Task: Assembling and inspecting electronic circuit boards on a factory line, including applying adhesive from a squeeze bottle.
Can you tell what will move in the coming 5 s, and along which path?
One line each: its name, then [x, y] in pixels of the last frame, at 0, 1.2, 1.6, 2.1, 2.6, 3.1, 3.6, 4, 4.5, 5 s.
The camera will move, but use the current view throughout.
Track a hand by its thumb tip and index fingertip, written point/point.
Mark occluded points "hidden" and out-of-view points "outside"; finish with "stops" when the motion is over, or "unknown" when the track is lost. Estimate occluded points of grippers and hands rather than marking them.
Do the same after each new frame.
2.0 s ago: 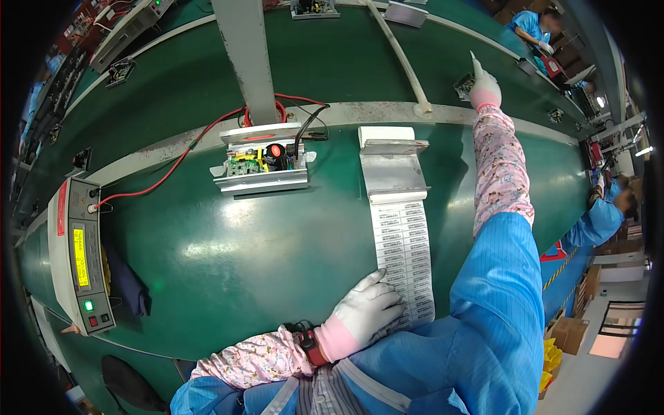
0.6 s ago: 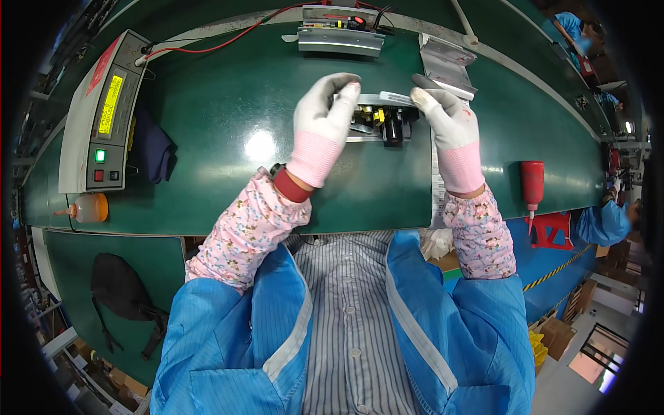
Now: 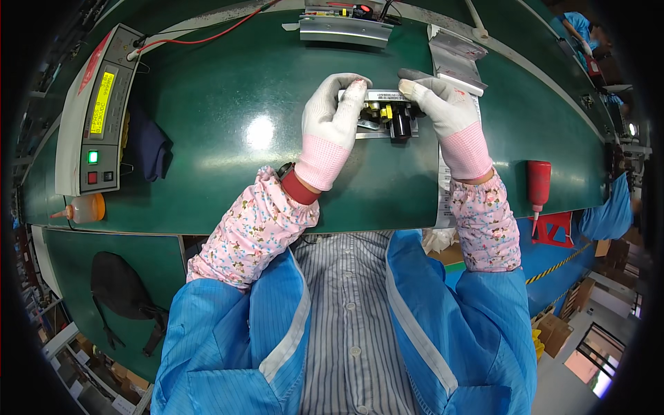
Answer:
circuit board in aluminium bracket: [382, 114] [385, 117] [402, 91] [385, 83] [384, 88] [384, 87] [391, 90] [391, 91] [384, 81] [389, 83]
red squeeze bottle: [538, 184] [538, 184] [538, 184] [536, 175] [554, 152] [481, 150] [474, 145] [485, 139] [509, 163] [502, 158]
left hand: [362, 90]/[365, 88] [362, 84]/[351, 71] [405, 130]/[406, 104] [391, 131]/[393, 103] [389, 132]/[388, 105] [386, 129]/[388, 108] [391, 133]/[394, 109] [393, 132]/[396, 106] [379, 105]/[393, 93] [386, 108]/[397, 94]
right hand: [404, 84]/[400, 86] [429, 108]/[435, 80] [448, 94]/[436, 78] [526, 170]/[544, 168] [557, 149]/[543, 135] [444, 166]/[506, 118] [439, 155]/[498, 118] [462, 150]/[492, 110] [491, 171]/[524, 140] [476, 166]/[514, 138]

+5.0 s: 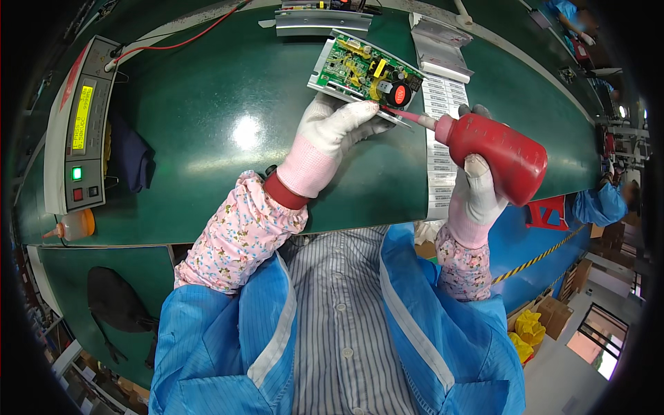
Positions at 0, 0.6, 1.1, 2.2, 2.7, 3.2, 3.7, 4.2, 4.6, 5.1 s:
circuit board in aluminium bracket: [366, 77] [363, 74] [352, 94] [367, 101] [363, 94] [359, 106] [347, 123] [356, 137] [360, 139] [368, 122]
red squeeze bottle: [493, 154] [493, 150] [580, 176] [534, 141] [526, 170] [545, 139] [514, 114] [519, 119] [518, 112] [544, 177]
left hand: [364, 104]/[375, 89] [360, 105]/[369, 80] [361, 154]/[368, 84] [386, 150]/[395, 92] [374, 138]/[383, 85] [333, 89]/[374, 85] [334, 71]/[378, 100] [346, 95]/[385, 117] [355, 99]/[386, 125] [371, 99]/[369, 89]
right hand: [464, 162]/[505, 129] [481, 154]/[499, 126] [592, 201]/[572, 132] [523, 148]/[547, 116] [500, 157]/[555, 136] [539, 136]/[536, 115] [512, 127]/[513, 94] [509, 133]/[516, 96] [515, 119]/[517, 98] [537, 178]/[545, 175]

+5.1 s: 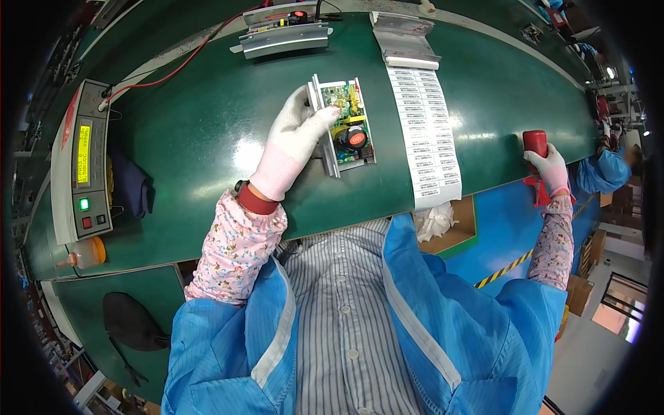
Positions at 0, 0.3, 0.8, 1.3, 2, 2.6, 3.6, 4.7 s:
circuit board in aluminium bracket: [344, 124] [343, 135] [339, 136] [339, 136] [339, 136] [311, 103] [317, 105] [294, 35]
circuit board in aluminium bracket: [284, 31] [284, 31] [308, 28] [295, 25] [203, 6] hidden hidden [152, 41]
black test cable with plug: [319, 9] [319, 9] outside outside [368, 37] [379, 55] [361, 61] [331, 4]
left hand: [330, 100]/[333, 92] [310, 121]/[288, 113] [304, 28]/[299, 2] [286, 30]/[278, 2] [231, 5]/outside [303, 135]/[299, 122] [306, 133]/[299, 124] [279, 44]/[278, 35]
right hand: [526, 152]/[535, 148] [523, 140]/[541, 126] [315, 5]/[327, 2] outside [345, 51]/[349, 52] [351, 82]/[356, 85] [333, 92]/[345, 95] [371, 89]/[368, 75]

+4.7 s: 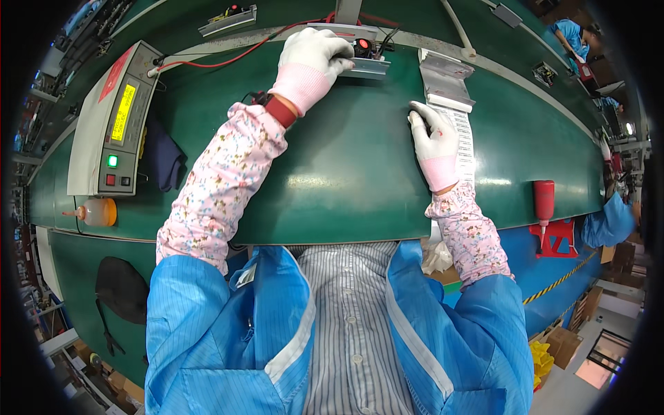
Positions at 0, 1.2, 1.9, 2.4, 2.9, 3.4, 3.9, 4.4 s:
strip of barcode labels: [463, 156] [463, 156] [467, 170] [468, 160] [465, 156] [457, 158] stops
small barcode sticker: hidden hidden [470, 215] [473, 206] [493, 212] [512, 108] [507, 100] [502, 92]
left hand: [347, 62]/[347, 53] [137, 147]/[105, 143] [447, 223]/[452, 197] [470, 213]/[479, 185] [477, 201]/[476, 192] [458, 225]/[460, 213] [447, 232]/[446, 221] [455, 224]/[453, 217]
right hand: [415, 118]/[414, 105] [454, 152]/[459, 134] [488, 218]/[493, 206] [484, 214]/[495, 195] [503, 221]/[509, 209] [492, 145]/[509, 120] unknown

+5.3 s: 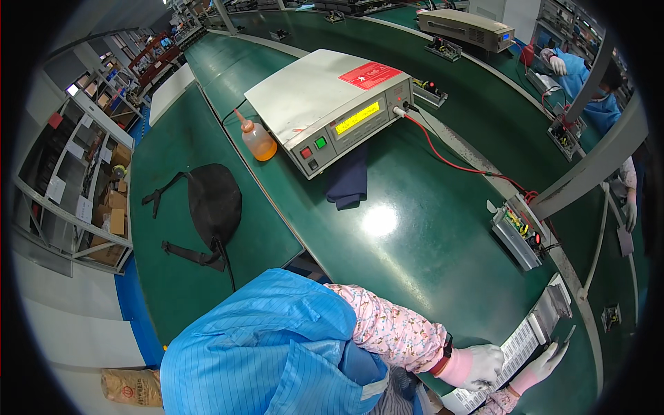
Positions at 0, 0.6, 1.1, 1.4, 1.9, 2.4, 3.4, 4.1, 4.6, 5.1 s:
circuit board in aluminium bracket: [611, 316] [611, 316] [611, 316] [611, 316] [611, 316] [611, 316] [607, 285] [561, 286] [516, 315] [513, 312]
small barcode sticker: [570, 332] [570, 332] [572, 327] [573, 320] [573, 325] [578, 317] [624, 267] [586, 285] [521, 303] [510, 302]
left hand: [483, 385]/[483, 381] [483, 384]/[484, 380] [487, 378]/[490, 373] [490, 373]/[493, 367] [490, 375]/[495, 370] [498, 363]/[513, 363] [522, 351]/[530, 347] [529, 356]/[536, 349] [503, 293]/[508, 283] [506, 293]/[506, 291]

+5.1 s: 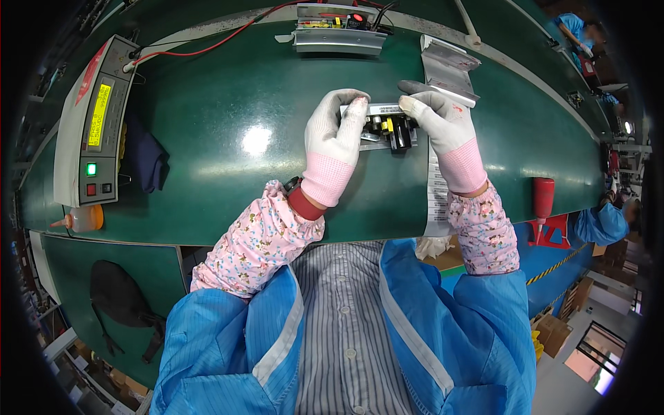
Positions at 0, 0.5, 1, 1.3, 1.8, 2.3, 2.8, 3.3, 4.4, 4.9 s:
circuit board in aluminium bracket: [384, 127] [385, 128] [387, 138] [417, 115] [460, 108] [421, 116] [395, 118] [394, 119] [400, 117] [402, 115]
red squeeze bottle: [543, 198] [543, 198] [543, 198] [543, 198] [538, 196] [563, 167] [488, 172] [490, 171] [496, 181] [498, 178]
left hand: [365, 105]/[365, 101] [372, 110]/[365, 104] [358, 99]/[348, 87] [371, 102]/[351, 81] [411, 136]/[412, 112] [401, 144]/[396, 114] [393, 150]/[395, 129] [397, 153]/[397, 130] [394, 132]/[395, 109] [392, 131]/[393, 107]
right hand: [403, 101]/[400, 106] [416, 111]/[420, 96] [437, 128]/[443, 99] [432, 115]/[435, 93] [533, 177]/[556, 168] [558, 168]/[557, 159] [440, 186]/[500, 143] [438, 180]/[500, 139] [466, 185]/[506, 159] [468, 182]/[507, 158]

